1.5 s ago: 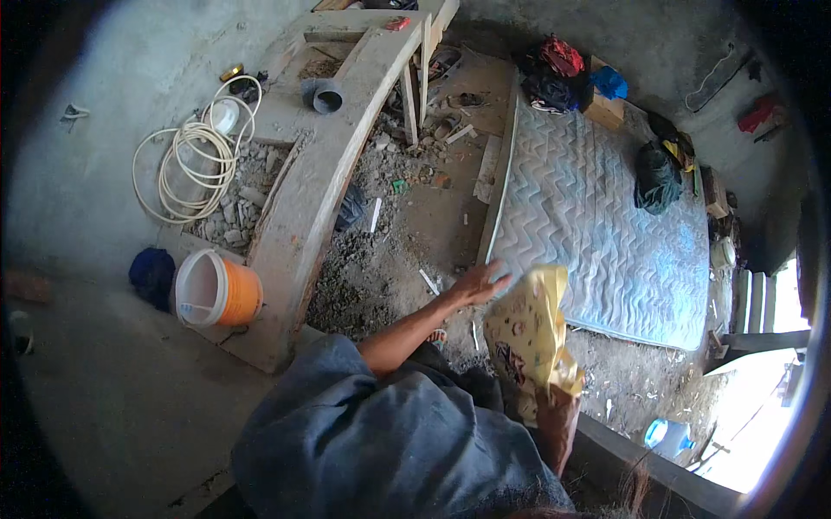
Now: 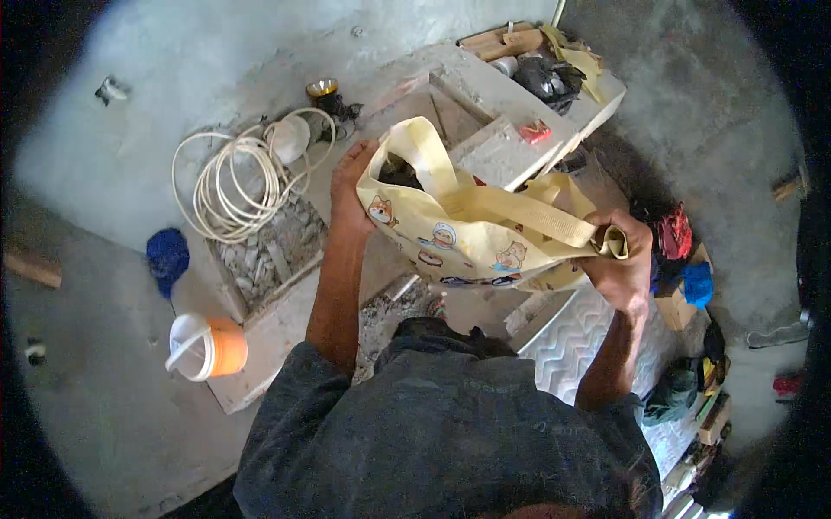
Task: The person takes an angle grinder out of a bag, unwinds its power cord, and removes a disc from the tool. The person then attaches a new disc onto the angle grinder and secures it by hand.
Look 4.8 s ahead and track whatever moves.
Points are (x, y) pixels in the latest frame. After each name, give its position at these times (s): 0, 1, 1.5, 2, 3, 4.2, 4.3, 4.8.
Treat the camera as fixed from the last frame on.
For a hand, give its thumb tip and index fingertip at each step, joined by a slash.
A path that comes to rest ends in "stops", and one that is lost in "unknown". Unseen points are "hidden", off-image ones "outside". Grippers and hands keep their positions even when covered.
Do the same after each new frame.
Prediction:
yellow printed tote bag: (478, 227) (460, 145) (455, 144) (454, 136) (472, 143) (465, 117) (466, 118) (457, 115)
left hand: (368, 142)/(378, 144) (395, 121)/(381, 128) (415, 162)/(396, 156) (388, 135)/(374, 146) (412, 114)/(398, 108) (505, 194)/(523, 171) (504, 197)/(527, 175) (513, 199)/(523, 175)
right hand: (566, 256)/(583, 229) (513, 96)/(514, 77) (509, 82)/(500, 62) (538, 90)/(522, 75) (492, 143)/(483, 119) (480, 114)/(470, 108) (465, 129)/(446, 117) (442, 163)/(415, 147)

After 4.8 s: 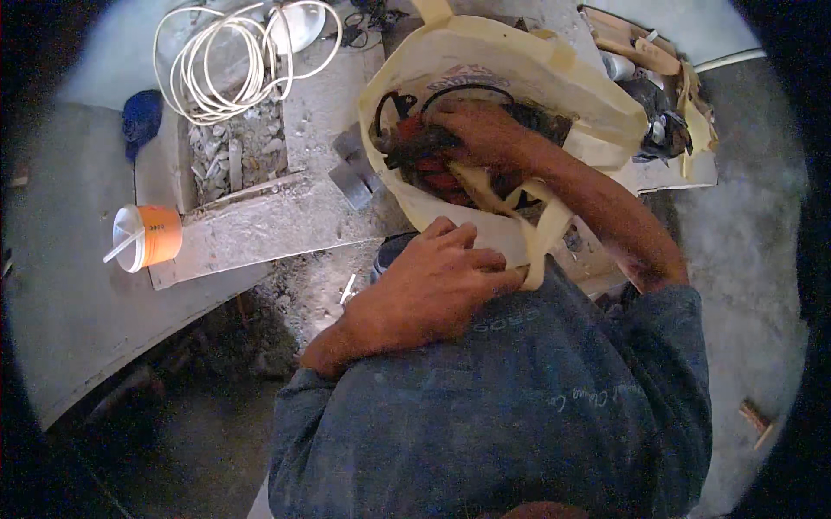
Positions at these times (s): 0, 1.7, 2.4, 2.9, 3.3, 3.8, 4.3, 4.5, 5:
yellow printed tote bag: (491, 130) (504, 146) (506, 137) stops
teal corded angle grinder: (461, 136) (731, 401) (638, 336) (635, 312) (617, 310) (644, 281) (674, 284) (685, 302) (675, 289)
left hand: (473, 300)/(511, 276) (528, 403)/(530, 366) (595, 371)/(600, 343) (601, 276)/(592, 310) (611, 271)/(619, 294) (637, 281)/(635, 290) (655, 339)/(670, 293) (662, 344)/(683, 298) (673, 315)/(677, 297)

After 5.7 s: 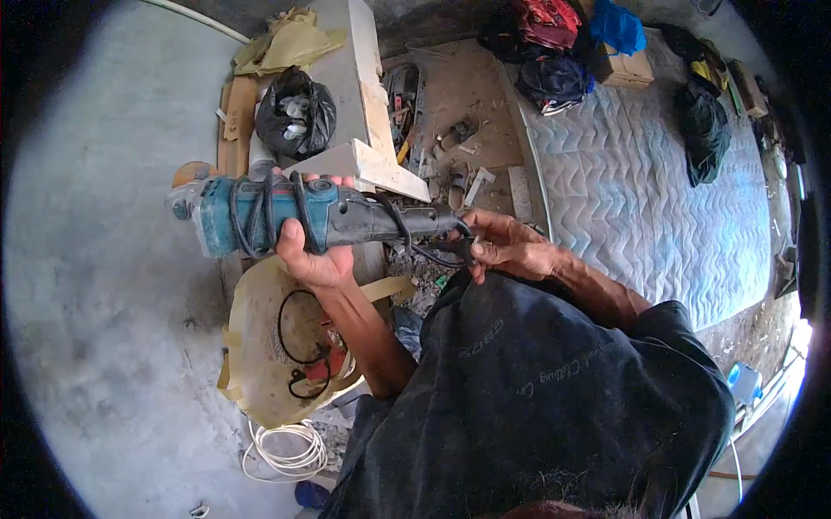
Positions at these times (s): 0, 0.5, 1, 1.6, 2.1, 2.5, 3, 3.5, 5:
teal corded angle grinder: (305, 215) (306, 215) (320, 187) (358, 150) (352, 107) (318, 108) (314, 115) (358, 96) (432, 137)
left hand: (280, 228)/(281, 172) (304, 227)/(284, 168) (329, 183)/(332, 150) (380, 140)/(350, 143) (342, 95)/(355, 80) (299, 102)/(300, 100) (277, 118)/(284, 114) (331, 88)/(332, 101) (443, 143)/(429, 147)
right hand: (472, 244)/(457, 239) (463, 221)/(448, 216) (469, 217)/(464, 190) (441, 183)/(421, 130) (435, 137)/(407, 95) (421, 105)/(396, 73) (422, 86)/(396, 75) (441, 73)/(426, 71) (460, 137)/(443, 129)

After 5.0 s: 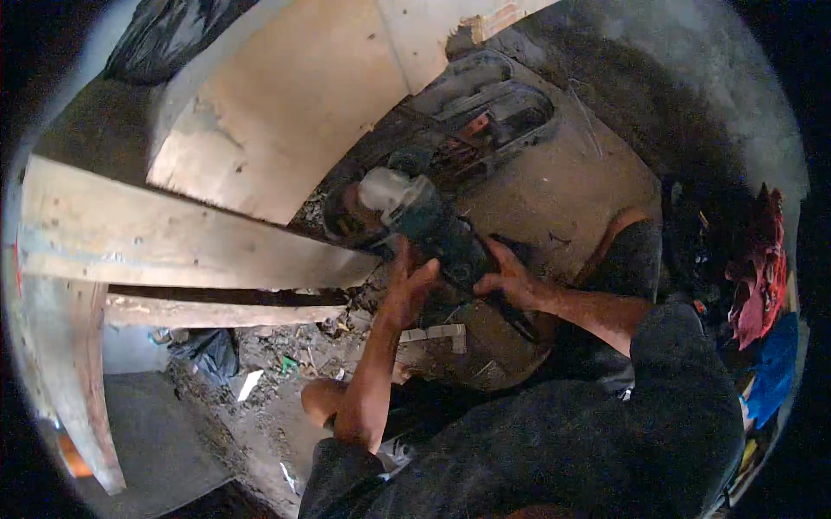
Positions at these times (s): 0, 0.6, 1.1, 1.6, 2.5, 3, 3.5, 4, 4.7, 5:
teal corded angle grinder: (435, 231) (448, 221) (396, 283) (366, 289) (419, 280) (429, 221) (482, 301) (463, 255) (468, 297) (460, 255)
left hand: (432, 264)/(416, 236) (432, 249)/(446, 238) (397, 270)/(393, 258) (360, 283)/(353, 266) (393, 275)/(403, 253) (459, 305)/(451, 291) (351, 301)/(348, 297) (485, 343)/(476, 307) (404, 322)/(397, 305) (518, 360)/(515, 311)
right hand: (472, 286)/(470, 236) (473, 272)/(471, 245) (463, 315)/(439, 274) (469, 279)/(461, 289) (466, 328)/(458, 291) (472, 273)/(470, 211) (534, 268)/(497, 263) (536, 273)/(511, 224) (544, 279)/(509, 250) (541, 265)/(513, 228)

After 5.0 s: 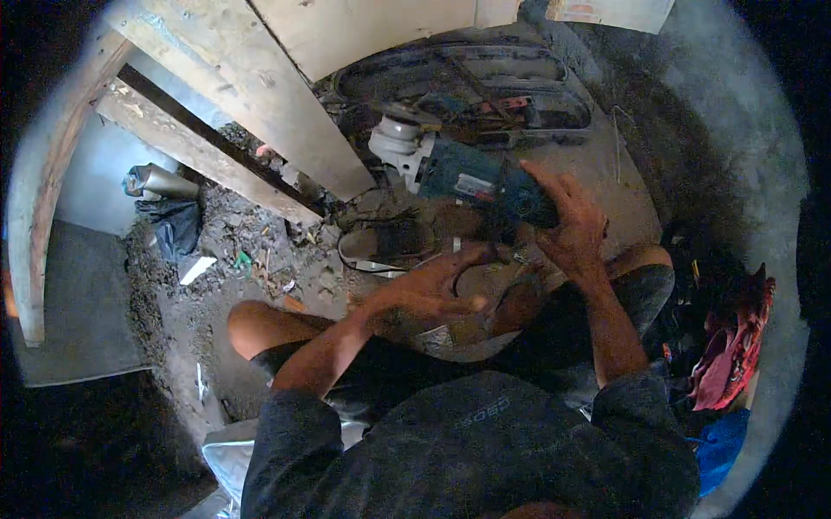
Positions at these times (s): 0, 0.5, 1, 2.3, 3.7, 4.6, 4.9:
teal corded angle grinder: (465, 176) (436, 201) (431, 174) (435, 188) (414, 212) (438, 200) (438, 205)
left hand: (487, 304)/(498, 257) (427, 195)/(445, 198) (445, 204)/(423, 172) (461, 176)/(434, 147) (367, 163)/(402, 151) (403, 168)/(430, 161) (411, 158)/(434, 158)
right hand: (538, 223)/(527, 166) (503, 238)/(485, 188) (455, 228)/(468, 182) (462, 127)/(456, 69) (438, 149)/(413, 100) (450, 102)/(427, 114) (446, 95)/(422, 118)

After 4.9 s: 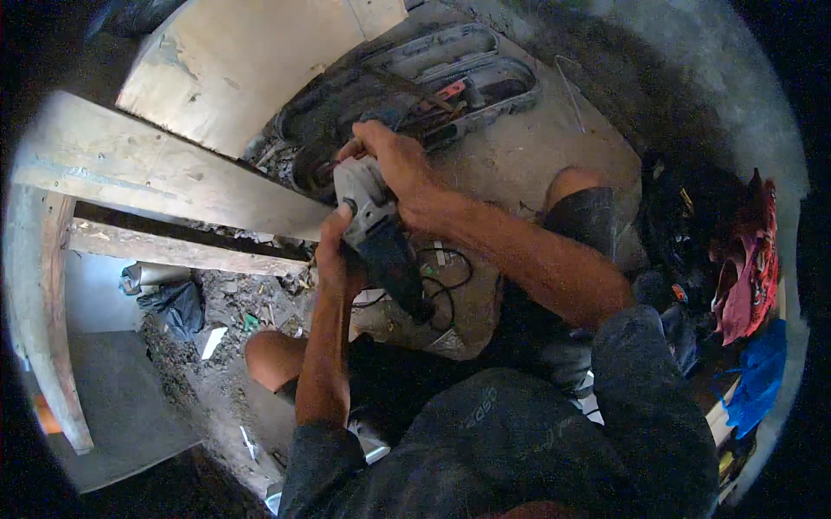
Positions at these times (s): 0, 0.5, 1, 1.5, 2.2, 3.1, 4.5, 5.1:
teal corded angle grinder: (380, 237) (371, 236) (360, 232) (360, 279) (379, 283) (275, 322) (245, 348) (251, 335)
left hand: (336, 206)/(365, 192) (338, 203)/(375, 194) (326, 194)/(356, 180) (310, 250)/(329, 234) (326, 262)/(353, 236) (182, 316)/(226, 252) (189, 353)/(190, 311) (196, 343)/(199, 296)
right hand: (351, 129)/(338, 159) (360, 131)/(345, 159) (352, 112)/(330, 139) (323, 158)/(318, 192) (365, 179)/(338, 203) (194, 240)/(199, 220) (158, 338)/(148, 321) (182, 286)/(173, 270)

